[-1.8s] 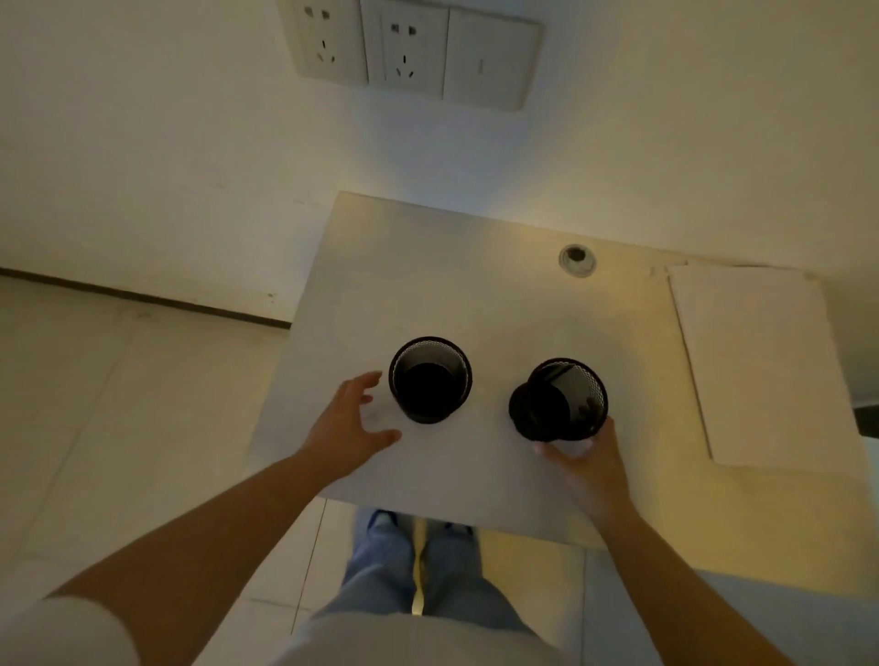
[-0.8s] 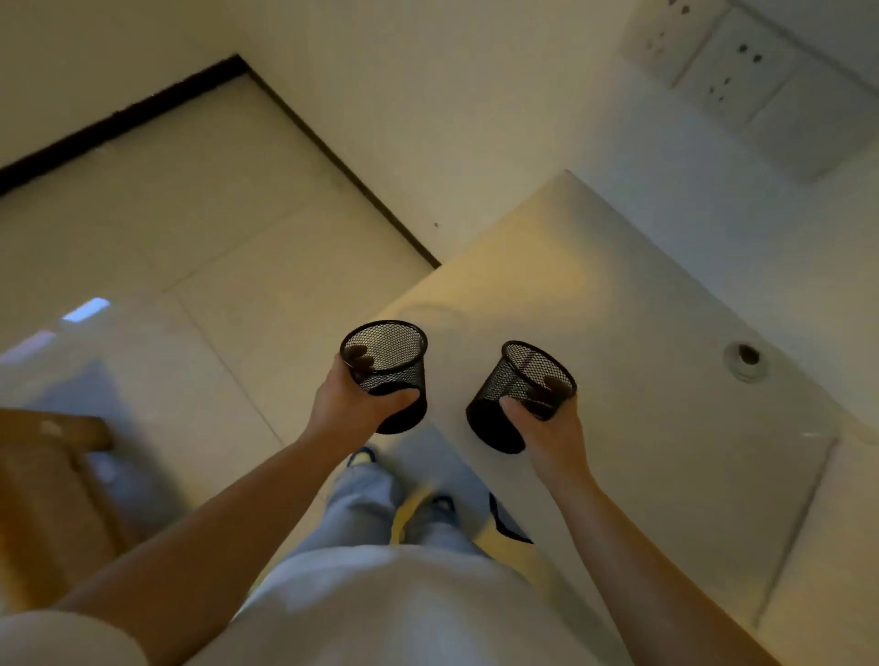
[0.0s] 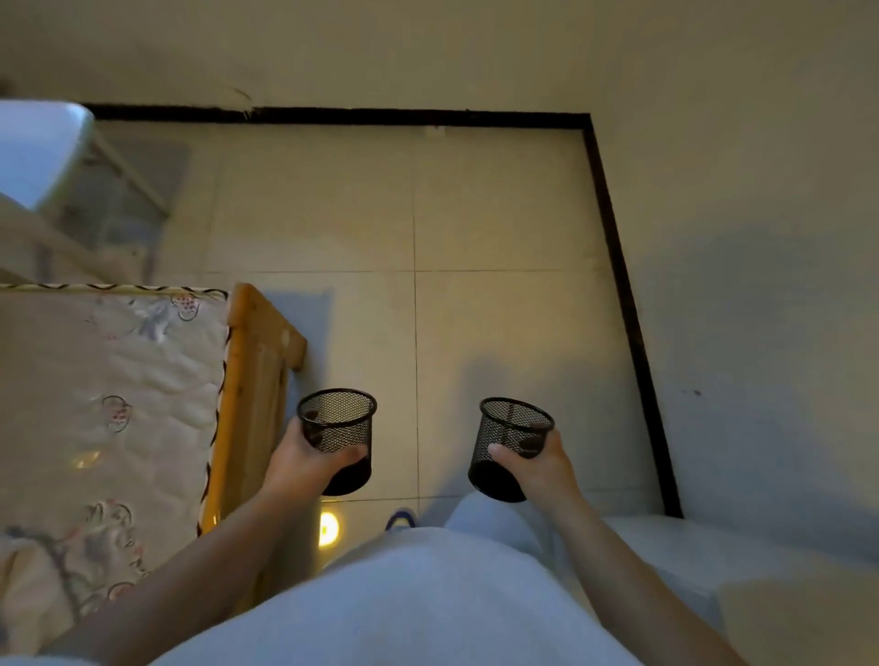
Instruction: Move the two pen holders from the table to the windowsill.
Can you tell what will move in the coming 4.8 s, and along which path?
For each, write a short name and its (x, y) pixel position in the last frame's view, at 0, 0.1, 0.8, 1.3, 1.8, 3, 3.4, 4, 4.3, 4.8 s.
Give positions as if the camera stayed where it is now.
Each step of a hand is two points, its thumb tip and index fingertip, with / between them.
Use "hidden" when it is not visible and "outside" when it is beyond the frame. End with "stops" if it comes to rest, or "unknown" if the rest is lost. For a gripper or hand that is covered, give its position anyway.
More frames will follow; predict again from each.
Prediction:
black mesh pen holder: (338, 439) (332, 399) (278, 196) (172, 77) (128, 8) outside outside outside outside outside
black mesh pen holder: (510, 449) (498, 413) (436, 190) (340, 86) outside outside outside outside outside outside
left hand: (366, 449)/(326, 412) (358, 410)/(320, 376) (303, 197)/(260, 199) (196, 75)/(162, 88) (149, 6)/(117, 25) outside outside outside outside outside
right hand: (487, 448)/(520, 428) (476, 408)/(505, 392) (413, 171)/(427, 164) (311, 60)/(330, 52) outside outside outside outside outside outside

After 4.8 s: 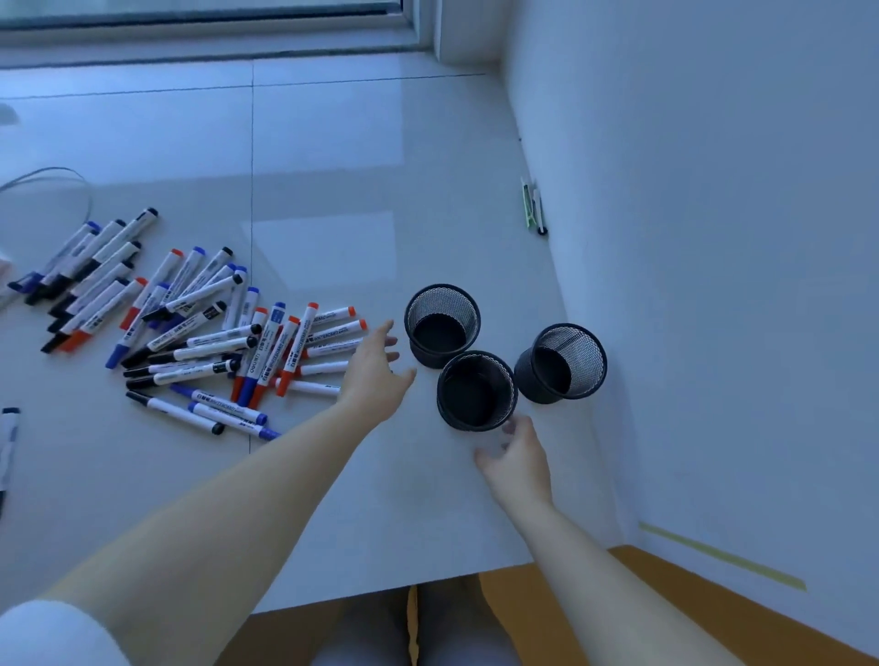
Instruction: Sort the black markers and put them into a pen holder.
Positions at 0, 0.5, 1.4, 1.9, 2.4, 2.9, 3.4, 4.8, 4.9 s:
black-capped marker: (7, 453) (7, 453) (8, 464) (63, 434) outside (1, 321) (8, 334) outside outside
black-capped marker: outside outside outside outside outside outside (12, 345) outside outside
bunch of black markers: (190, 368) (190, 368) (190, 368) (188, 369) (201, 362) (208, 346) (222, 340) (16, 490) (17, 489)
left hand: (414, 367)/(391, 321) (218, 472)/(221, 455) outside/(20, 444) (37, 435)/(41, 431) outside outside/(4, 303) outside outside outside
right hand: (474, 449)/(500, 418) (351, 473)/(354, 461) (158, 433)/(167, 403) (157, 398)/(163, 386) (177, 364)/(183, 359) (207, 355)/(188, 354) (215, 351)/(202, 339) outside outside/(8, 444)

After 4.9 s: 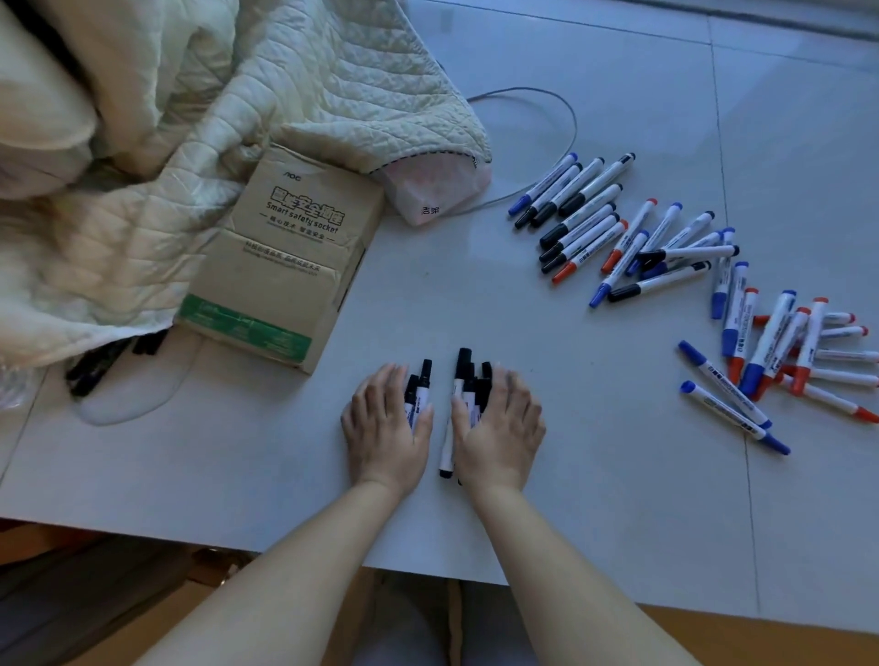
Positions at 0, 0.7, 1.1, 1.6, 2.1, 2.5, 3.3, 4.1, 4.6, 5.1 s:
bunch of black markers: (466, 408) (441, 435) stops
bunch of black markers: (672, 268) (672, 268) (672, 268) (663, 273) (654, 292) (670, 294) (694, 243) (675, 241) (689, 234) (654, 239)
left hand: (428, 402)/(402, 368) (445, 341)/(436, 302) (522, 253)/(517, 223) (550, 199)/(540, 185) (550, 193)/(570, 180) (550, 186)/(569, 176) (549, 193)/(587, 171) (548, 176)/(603, 187) (569, 181)/(600, 203) (548, 202)/(573, 214)
right hand: (459, 394)/(498, 364) (592, 369)/(598, 338) (673, 297)/(660, 313) (673, 255)/(660, 279) (658, 272)/(665, 295) (674, 276)/(675, 293) (696, 227)/(695, 234) (671, 223)/(691, 227) (679, 215)/(690, 229) (634, 222)/(653, 226)

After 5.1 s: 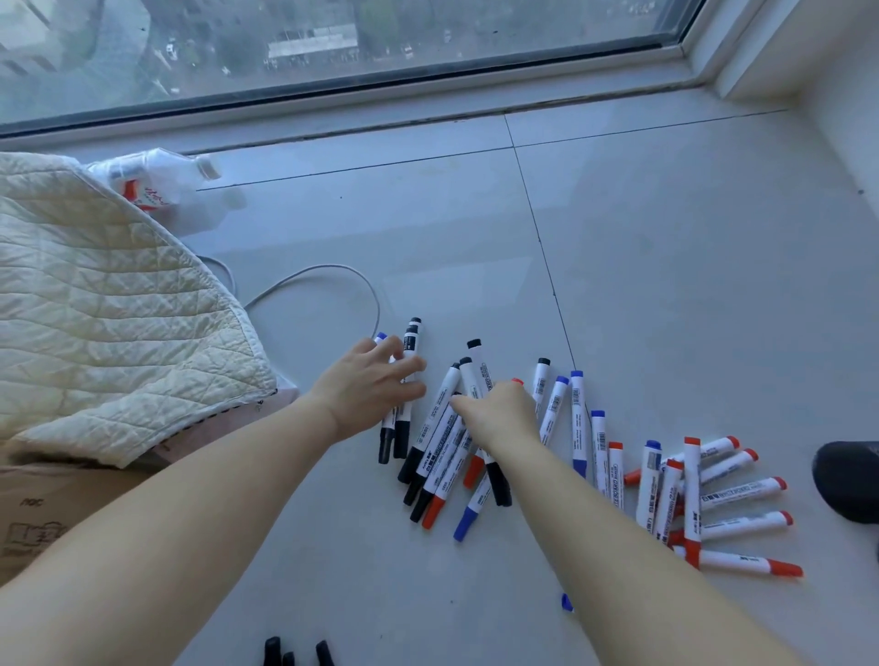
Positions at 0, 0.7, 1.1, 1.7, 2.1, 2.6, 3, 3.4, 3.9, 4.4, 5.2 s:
bunch of black markers: (398, 391) (382, 376) (394, 399) (373, 428) (348, 540) (399, 529) (426, 477) (394, 498) (321, 601) outside outside
bunch of black markers: (485, 423) (478, 448) (448, 447) (424, 463) (415, 593) (557, 551) (579, 432) (539, 413) (426, 588) outside outside
left hand: (361, 406)/(395, 408) (386, 377)/(375, 373) (409, 405)/(393, 415) (398, 427)/(396, 437) (372, 549)/(384, 558) (433, 534)/(416, 547) (455, 479)/(443, 487) (423, 488)/(412, 492) (343, 602)/(317, 575) outside outside
right hand: (463, 401)/(478, 410) (465, 416)/(481, 435) (429, 419)/(441, 434) (382, 431)/(392, 444) (355, 559)/(387, 546) (526, 507)/(530, 514) (551, 406)/(562, 398) (518, 385)/(539, 389) (393, 566)/(419, 542) outside/(364, 665) outside/(369, 644)

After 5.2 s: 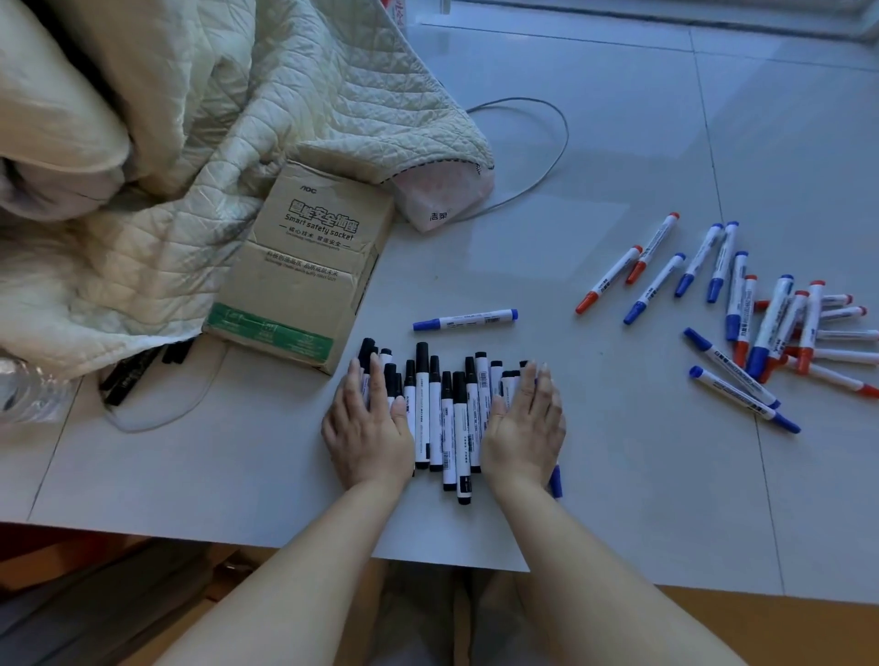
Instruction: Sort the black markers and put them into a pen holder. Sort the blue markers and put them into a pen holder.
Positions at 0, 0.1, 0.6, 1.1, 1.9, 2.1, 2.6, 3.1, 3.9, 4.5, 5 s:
bunch of black markers: (371, 409) (367, 408) (359, 407) (349, 393) stops
bunch of black markers: (508, 423) (508, 423) (512, 426) (561, 354) stops
blue-capped marker: (466, 320) (466, 320) (466, 320) (466, 320) (500, 281) (549, 262) (657, 284) (672, 263) (692, 231) (719, 233) (666, 310)
bunch of blue markers: (691, 269) (691, 269) (691, 269) (691, 269) (691, 269) (691, 269) (691, 269) (691, 269) (692, 247) (705, 253) (661, 334)
bunch of blue markers: (739, 386) (739, 386) (739, 386) (739, 386) (730, 388) (728, 391) (721, 394) (787, 325) (747, 292) (735, 293) (735, 339)
left hand: (396, 398)/(366, 355) (391, 399)/(363, 357) (389, 393)/(362, 353) (445, 350)/(437, 322) (505, 303)/(496, 301) (539, 281)/(534, 282) (645, 302)/(626, 283) (659, 286)/(641, 281) (697, 250)/(665, 234) (709, 256)/(696, 263) (669, 337)/(655, 339)
right hand: (499, 394)/(538, 361) (498, 394)/(538, 362) (506, 393)/(547, 363) (560, 402)/(576, 399) (703, 382)/(712, 387) (723, 395)/(736, 374) (718, 388)/(722, 378) (788, 316)/(790, 319) (750, 279)/(753, 285) (731, 286)/(750, 286) (724, 327)/(736, 332)

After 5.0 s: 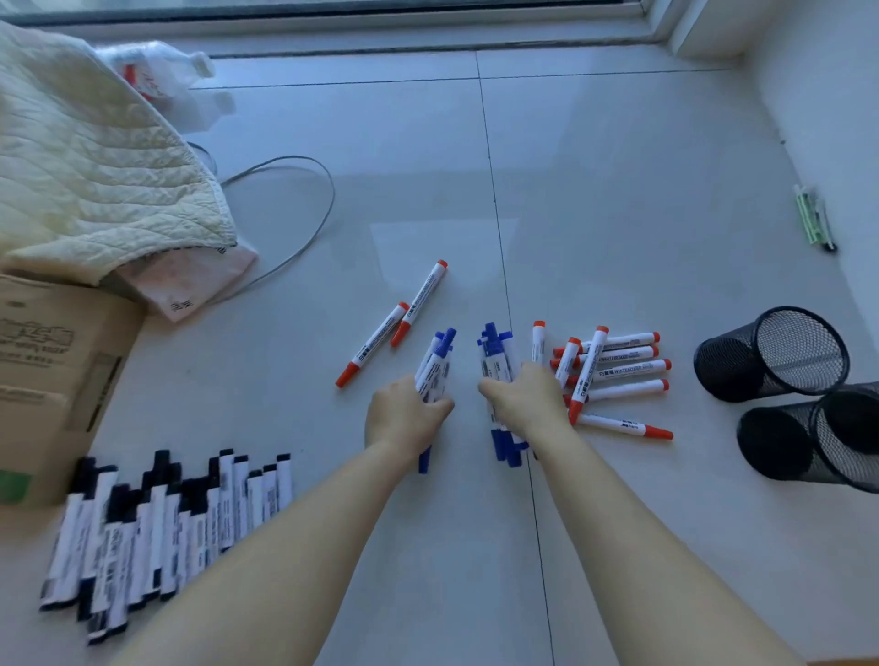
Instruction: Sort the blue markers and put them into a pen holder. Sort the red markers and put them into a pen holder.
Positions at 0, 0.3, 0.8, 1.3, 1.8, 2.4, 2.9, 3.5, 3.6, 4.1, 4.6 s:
blue-capped marker: (433, 371) (420, 460) (374, 512) (382, 517) (376, 522) (369, 529) (369, 529) (369, 529) (369, 529) hidden hidden
bunch of blue markers: (427, 398) (411, 481) (381, 525) (373, 538) (403, 536) stops
bunch of blue markers: (501, 394) (466, 482) (452, 518) (442, 521) (463, 532) stops
bunch of red markers: (396, 324) (396, 324) (396, 324) (396, 324) (396, 324) (397, 322) (410, 307) (411, 316) (413, 319) (426, 344) (480, 358)
bunch of red markers: (577, 373) (577, 373) (577, 373) (577, 373) (577, 373) (567, 382) (545, 383) (497, 370) (489, 370) (501, 364) (619, 342)
left hand: (440, 399)/(424, 404) (428, 478)/(410, 494) (397, 521)/(352, 471) (394, 510)/(361, 464) (408, 449)/(381, 407) (369, 339)/(354, 328) (416, 306)/(389, 310) (415, 312)/(394, 314) (417, 315)/(397, 320) (439, 337)/(405, 335) (490, 349)/(488, 354)
right hand: (483, 385)/(495, 389) (450, 469)/(464, 463) (437, 506)/(464, 476) (439, 497)/(479, 460) (542, 467)/(550, 424) (580, 356)/(601, 346) (550, 360)/(563, 350) (465, 363)/(513, 349) (453, 364)/(503, 345) (505, 361)/(507, 358) (605, 331)/(597, 322)

